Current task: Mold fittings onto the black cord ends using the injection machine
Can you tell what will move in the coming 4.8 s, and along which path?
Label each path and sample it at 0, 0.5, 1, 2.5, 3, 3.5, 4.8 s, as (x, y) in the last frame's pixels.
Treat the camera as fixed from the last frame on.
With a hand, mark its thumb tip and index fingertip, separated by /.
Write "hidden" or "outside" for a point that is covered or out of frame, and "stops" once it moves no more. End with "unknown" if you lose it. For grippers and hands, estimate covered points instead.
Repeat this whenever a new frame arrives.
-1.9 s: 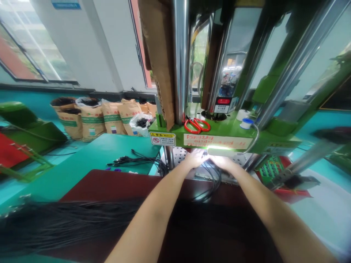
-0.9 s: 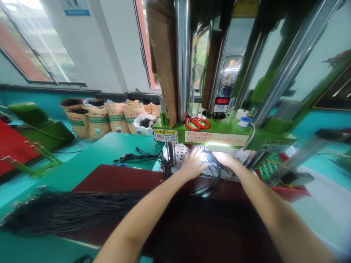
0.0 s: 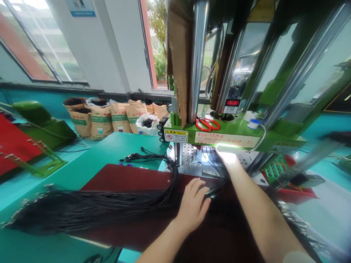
small bunch of black cords: (218, 169) (218, 187) stops
left hand: (207, 199)/(210, 190) (201, 203)/(205, 196) unknown

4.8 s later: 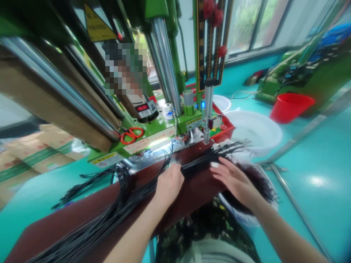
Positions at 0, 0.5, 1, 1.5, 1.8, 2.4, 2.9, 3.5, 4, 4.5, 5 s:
slotted metal fixture bar: hidden hidden hidden hidden hidden hidden (178, 149) (182, 164) (185, 161) (189, 159) (184, 163)
small bunch of black cords: (193, 167) (201, 168) (197, 168) (214, 204) (202, 202) (204, 204) (188, 208) (188, 214) (193, 213) (194, 211) (192, 214)
left hand: (178, 171)/(181, 168) (181, 175)/(185, 175) (177, 170)/(181, 171) (207, 245)/(201, 230) (204, 199)/(208, 206) (198, 177)/(210, 184) (184, 176)/(186, 179) (196, 179)/(193, 184) (203, 177)/(198, 183) (196, 174)/(194, 177) (198, 176)/(194, 181)
right hand: (228, 172)/(222, 158) (222, 151)/(217, 151) (222, 159)/(214, 160) (210, 176)/(204, 185) (193, 183)/(182, 175) (184, 184)/(179, 179) (191, 147)/(186, 146) (200, 172)/(198, 171) (201, 171)/(197, 168) (203, 169)/(200, 163) (201, 173)/(197, 166)

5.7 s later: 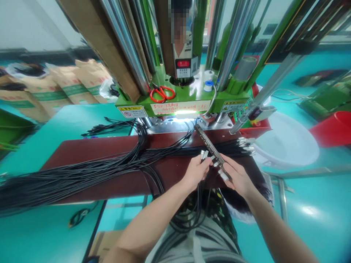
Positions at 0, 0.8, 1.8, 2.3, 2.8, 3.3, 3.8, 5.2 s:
slotted metal fixture bar: (211, 146) (208, 149) (203, 154) (202, 154) (203, 157) (201, 158) (203, 159) (216, 144)
small bunch of black cords: (200, 194) (201, 193) (197, 191) (197, 189) (197, 191) (197, 190) (198, 192) (212, 174)
left hand: (213, 157)/(211, 164) (200, 153)/(198, 160) (191, 151)/(191, 159) (199, 156)/(193, 162) (191, 151)/(189, 160) (193, 153)/(187, 163) (192, 151)/(188, 162) (192, 163)/(194, 165)
right hand: (223, 162)/(217, 154) (221, 164)/(216, 155) (218, 165)/(213, 158) (219, 166)/(212, 159) (219, 168)/(211, 160) (218, 170)/(210, 161) (218, 171)/(210, 161) (234, 152)/(229, 146)

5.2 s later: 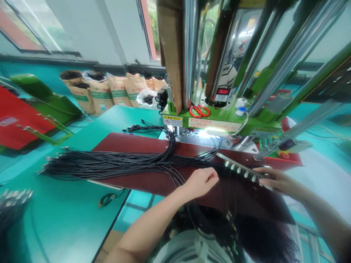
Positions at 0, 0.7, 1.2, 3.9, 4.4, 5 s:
slotted metal fixture bar: (240, 166) (216, 151) (223, 150) (219, 149) stops
small bunch of black cords: (211, 153) (211, 153) (211, 153) (221, 135) (217, 130) (230, 152)
small bunch of black cords: (233, 196) (219, 177) (226, 173) (233, 181) stops
left hand: (217, 178)/(217, 181) (202, 151)/(202, 155) (212, 144)/(211, 148) (218, 134)/(220, 135) (218, 128)/(222, 128) (233, 150)/(234, 152)
right hand: (259, 178)/(253, 171) (228, 153)/(223, 151) (230, 151)/(226, 151) unknown

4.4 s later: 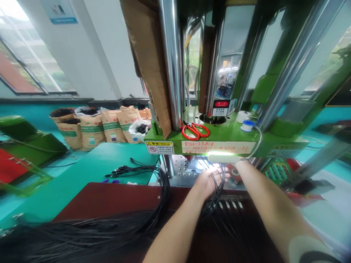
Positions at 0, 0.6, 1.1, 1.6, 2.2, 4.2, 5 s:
slotted metal fixture bar: (228, 197) (228, 197) (228, 197) (228, 197) (216, 196) hidden hidden
slotted metal fixture bar: hidden (215, 163) (223, 181) (221, 187) (216, 188) hidden hidden
small bunch of black cords: (218, 180) (237, 219) (134, 213) (132, 200) (131, 190) hidden hidden
small bunch of black cords: (229, 226) (229, 226) (229, 226) (229, 226) (235, 244) (220, 190) (219, 188)
left hand: (217, 167)/(221, 166) (243, 205)/(246, 211) (137, 185)/(134, 200) unknown

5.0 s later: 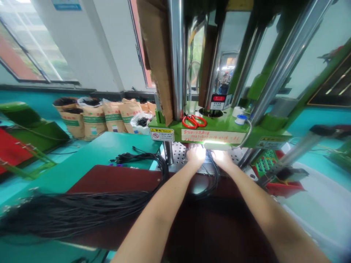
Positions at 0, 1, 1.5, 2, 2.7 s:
right hand: (213, 152)/(211, 150) (210, 150)/(208, 149) (209, 151)/(207, 152) (205, 149)/(206, 149) (208, 153)/(207, 151)

